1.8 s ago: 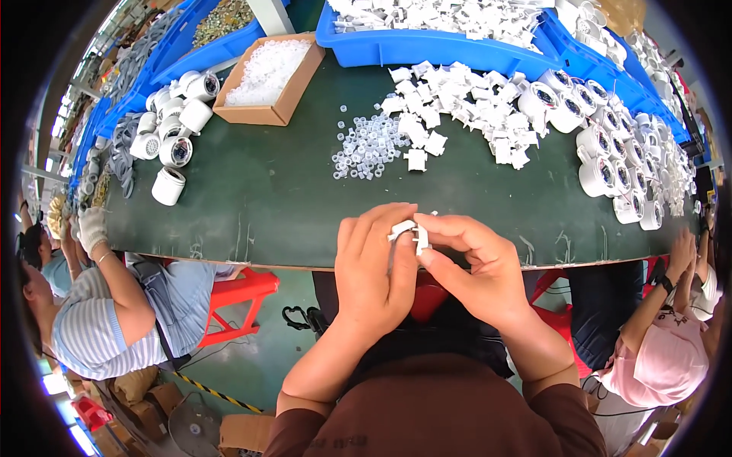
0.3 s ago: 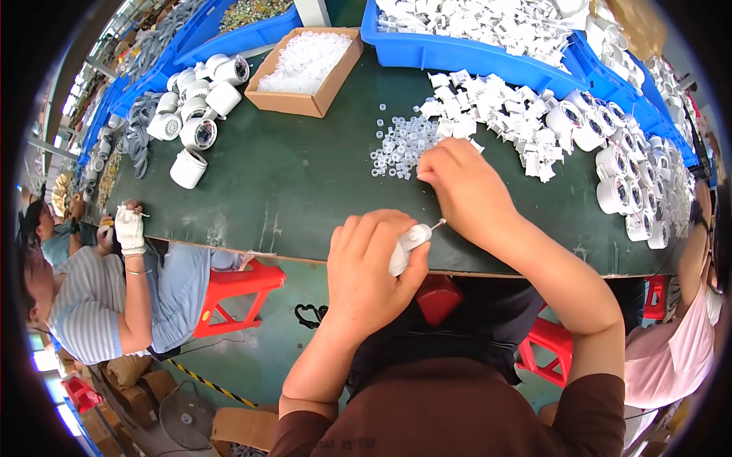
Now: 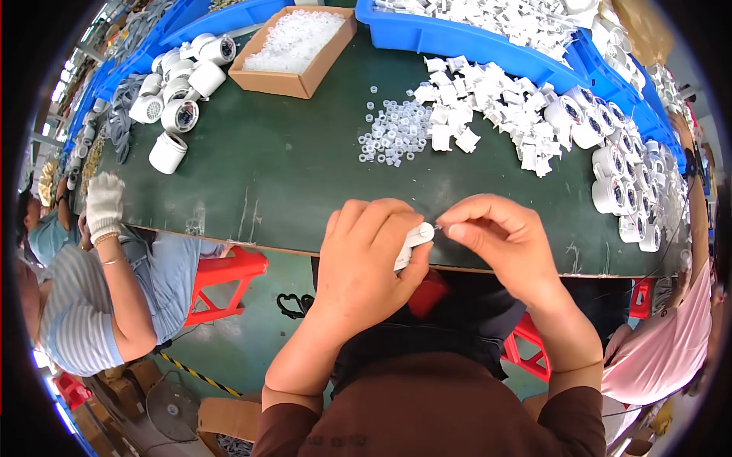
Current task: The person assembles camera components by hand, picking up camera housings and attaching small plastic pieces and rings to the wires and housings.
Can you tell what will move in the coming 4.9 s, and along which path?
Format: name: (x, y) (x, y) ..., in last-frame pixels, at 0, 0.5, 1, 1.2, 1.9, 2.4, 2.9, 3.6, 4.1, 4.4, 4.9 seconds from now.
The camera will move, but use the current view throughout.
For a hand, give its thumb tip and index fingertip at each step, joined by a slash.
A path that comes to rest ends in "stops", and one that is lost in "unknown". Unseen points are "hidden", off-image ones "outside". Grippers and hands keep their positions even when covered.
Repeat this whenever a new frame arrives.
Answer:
white cylindrical camera housing with wire: (403, 254) (406, 253) (399, 255) (316, 240) (182, 122) stops
white cylindrical camera housing with wire: hidden hidden hidden hidden (559, 215) (399, 243) (396, 249) (389, 250) (384, 260) (388, 263) (401, 277)
small white plastic bracket piece: (421, 234) (416, 236) (417, 233) (349, 224) hidden hidden hidden hidden hidden hidden hidden
small white plastic bracket piece: (467, 139) (467, 139) (467, 139) (467, 139) (467, 139) (467, 139) (467, 139) (468, 140) (502, 158) (498, 176) (423, 228)
small translucent plastic ring: (440, 225) (420, 225) hidden hidden hidden hidden hidden hidden hidden hidden hidden
left hand: (416, 244)/(418, 223) (413, 244)/(415, 222) (405, 245)/(407, 230) (338, 229)/(335, 211) (359, 243)/(358, 208) (415, 242)/(398, 195) (410, 233)/(409, 214) (404, 232)/(403, 222) (403, 240)/(399, 227) (412, 247)/(410, 236) (417, 256)/(419, 240)
right hand: (453, 228)/(446, 220) (427, 235)/(420, 224) (428, 226)/(415, 221) (430, 242)/(424, 228) (535, 230)/(576, 198) (437, 260)/(432, 219) (434, 237)/(430, 225) (471, 163)/(470, 139) (506, 166)/(504, 145) (507, 187)/(502, 166) (437, 242)/(426, 202)

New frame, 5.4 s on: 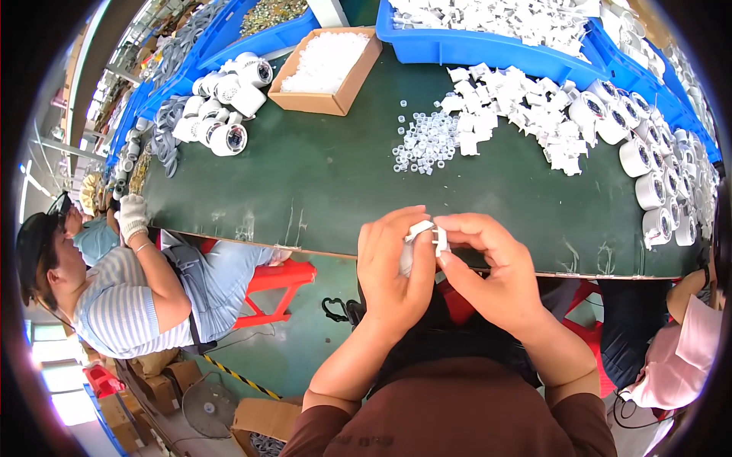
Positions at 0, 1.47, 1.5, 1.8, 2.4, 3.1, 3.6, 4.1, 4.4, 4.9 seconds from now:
white cylindrical camera housing with wire: (408, 256) (395, 254) (397, 254) (401, 250) (419, 251) (409, 249) (394, 253) (249, 125) stops
white cylindrical camera housing with wire: (587, 110) (587, 110) (587, 110) (587, 110) (587, 110) (587, 110) (587, 110) (582, 105) (587, 125) (429, 233)
small white plastic bracket piece: (441, 241) (413, 228) (414, 230) (418, 226) (430, 233) (419, 232) (414, 237) hidden hidden hidden
small translucent plastic ring: hidden (429, 176) (431, 176) (437, 177) (435, 226) hidden hidden hidden hidden hidden
left hand: (421, 234)/(420, 217) (418, 238)/(414, 217) (417, 238)/(413, 217) (419, 237)/(417, 215) (430, 240)/(431, 221) (425, 236)/(419, 218) (408, 241)/(403, 231) (388, 205)/(366, 168) (407, 227)/(385, 187) (439, 252)/(417, 202)
right hand: (445, 261)/(442, 223) (439, 177)/(444, 173) (440, 176)/(445, 172) (443, 180)/(451, 175) (449, 222)/(440, 213) (434, 224)/(428, 217) (433, 235)/(428, 232) (567, 117)/(594, 97) (564, 163)/(588, 109) (482, 258)/(480, 198)

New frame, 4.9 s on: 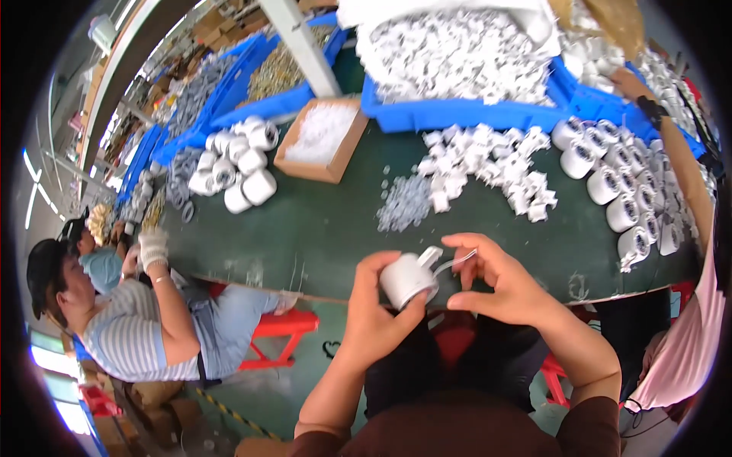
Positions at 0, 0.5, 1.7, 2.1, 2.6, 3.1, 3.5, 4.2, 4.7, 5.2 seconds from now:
white cylindrical camera housing with wire: (407, 281) (396, 297) (394, 294) (389, 290) (388, 292) (386, 288) (393, 286) (384, 298) (383, 292) (397, 290)
small white plastic bracket piece: hidden (430, 207) (447, 196) (477, 200) (408, 279) (395, 278) (392, 272) (399, 280) (399, 275) (405, 278)
small translucent plastic ring: hidden hidden hidden hidden hidden hidden hidden hidden (432, 231) (417, 275)
left hand: (418, 297)/(397, 256) (412, 291)/(408, 266) (400, 278)/(403, 274) (388, 272)/(392, 268) (396, 274)/(398, 266) (389, 286)/(398, 261) (401, 288)/(403, 260) (407, 291)/(407, 269) (406, 285)/(404, 264) (414, 286)/(408, 268)
right hand: (452, 299)/(447, 249) (422, 286)/(404, 281) (450, 204)/(451, 184) (488, 210)/(485, 188) (425, 294)/(413, 263) (408, 296)/(404, 265) (411, 294)/(409, 266) (434, 244)/(434, 241) (437, 231)/(441, 230) (427, 278)/(417, 268)

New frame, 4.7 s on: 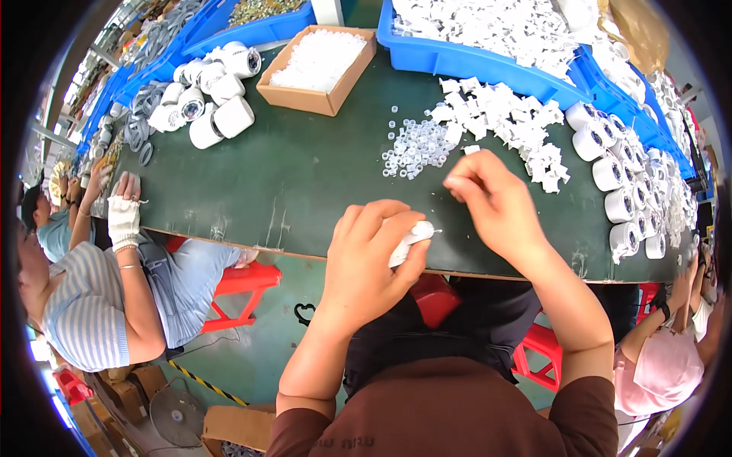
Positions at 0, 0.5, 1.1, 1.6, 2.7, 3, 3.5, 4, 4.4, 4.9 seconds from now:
white cylindrical camera housing with wire: (400, 251) (418, 249) (415, 253) (280, 176) (208, 155) (208, 155) (208, 155) (208, 155) (208, 155) hidden
white cylindrical camera housing with wire: (590, 142) (590, 142) (590, 142) (590, 142) (594, 130) (491, 228) (428, 257) (426, 263) (419, 265) (417, 283)
small white plastic bracket piece: (421, 231) (423, 235) (423, 235) (303, 170) hidden hidden hidden hidden hidden hidden
small white plastic bracket piece: (471, 150) (471, 150) (471, 150) (471, 150) (471, 150) (471, 150) (471, 150) (471, 150) (471, 150) (468, 187)
small translucent plastic ring: (446, 183) (431, 232) (427, 227) hidden hidden hidden hidden hidden hidden hidden
left hand: (414, 243)/(417, 217) (421, 244)/(421, 222) (419, 240)/(418, 226) (313, 201)/(289, 159) (339, 207)/(329, 183) (430, 264)/(421, 210) (443, 258)/(445, 222) (432, 250)/(436, 236) (434, 247)/(434, 237) (413, 238)/(431, 244)
right hand: (452, 184)/(456, 183) (442, 236)/(431, 224) (438, 227)/(427, 221) (510, 187)/(515, 170) (586, 156)/(605, 120) (504, 256)/(513, 217) (467, 258)/(463, 233) (452, 249)/(455, 240) (484, 173)/(488, 165) (470, 190)/(458, 167)

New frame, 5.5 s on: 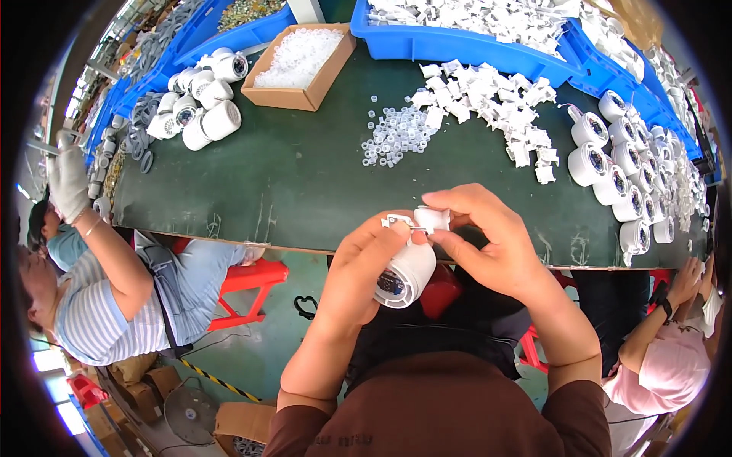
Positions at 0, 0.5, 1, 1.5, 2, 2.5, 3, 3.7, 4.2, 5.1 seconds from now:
white cylindrical camera housing with wire: (404, 274) (385, 244) (394, 235) (368, 242) (377, 243) (382, 238) (377, 242) (236, 154) (230, 137) (230, 111)
white cylindrical camera housing with wire: (588, 165) (588, 165) (588, 165) (588, 165) (588, 165) (588, 165) (588, 165) (579, 159) (552, 189) (402, 236)
small white plastic bracket piece: (432, 219) (411, 226) (398, 217) (380, 217) (394, 221) (391, 222) (388, 223) (245, 129) hidden hidden
small translucent plastic ring: hidden hidden hidden hidden (416, 158) (400, 216) (394, 214) hidden hidden hidden
left hand: (394, 224)/(417, 222) (390, 223)/(398, 204) (398, 238)/(399, 204) (382, 225)/(381, 206) (392, 230)/(387, 208) (400, 232)/(391, 207) (392, 228)/(383, 211) (319, 205)/(284, 165) (279, 162)/(265, 136) (415, 243)/(405, 201)
right hand: (441, 238)/(434, 203) (419, 244)/(409, 205) (411, 237)/(406, 206) (421, 169)/(419, 163) (420, 165)/(420, 159) (410, 219)/(400, 209) (405, 213)/(397, 203) (568, 171)/(601, 150) (542, 217)/(575, 168) (442, 250)/(447, 202)

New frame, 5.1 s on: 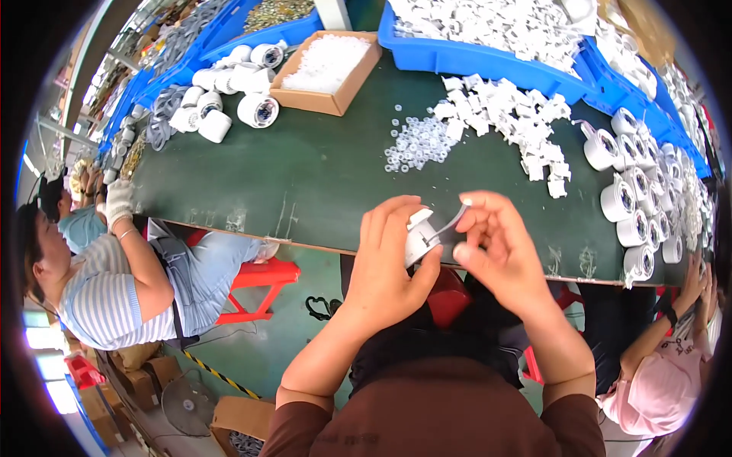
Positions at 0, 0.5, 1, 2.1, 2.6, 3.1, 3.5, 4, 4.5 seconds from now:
white cylindrical camera housing with wire: (419, 241) (426, 251) (420, 256) (422, 270) (396, 247) (405, 234) (398, 251) (394, 239) (397, 248)
small white plastic bracket piece: hidden hidden hidden (451, 222) (427, 233) (419, 226) (406, 232) (406, 220) (410, 230)
left hand: (430, 249)/(423, 207) (427, 242)/(431, 226) (423, 242)/(423, 234) (422, 242)/(430, 234) (409, 230)/(408, 212) (406, 237)/(408, 207) (412, 243)/(411, 217) (408, 231)/(405, 202) (412, 243)/(405, 226)
right hand: (455, 256)/(462, 210) (449, 243)/(449, 234) (516, 218)/(519, 206) (455, 235)/(449, 205) (432, 250)/(430, 212) (417, 247)/(419, 217) (422, 249)/(417, 223) (410, 176)/(411, 171) (439, 208)/(433, 196)

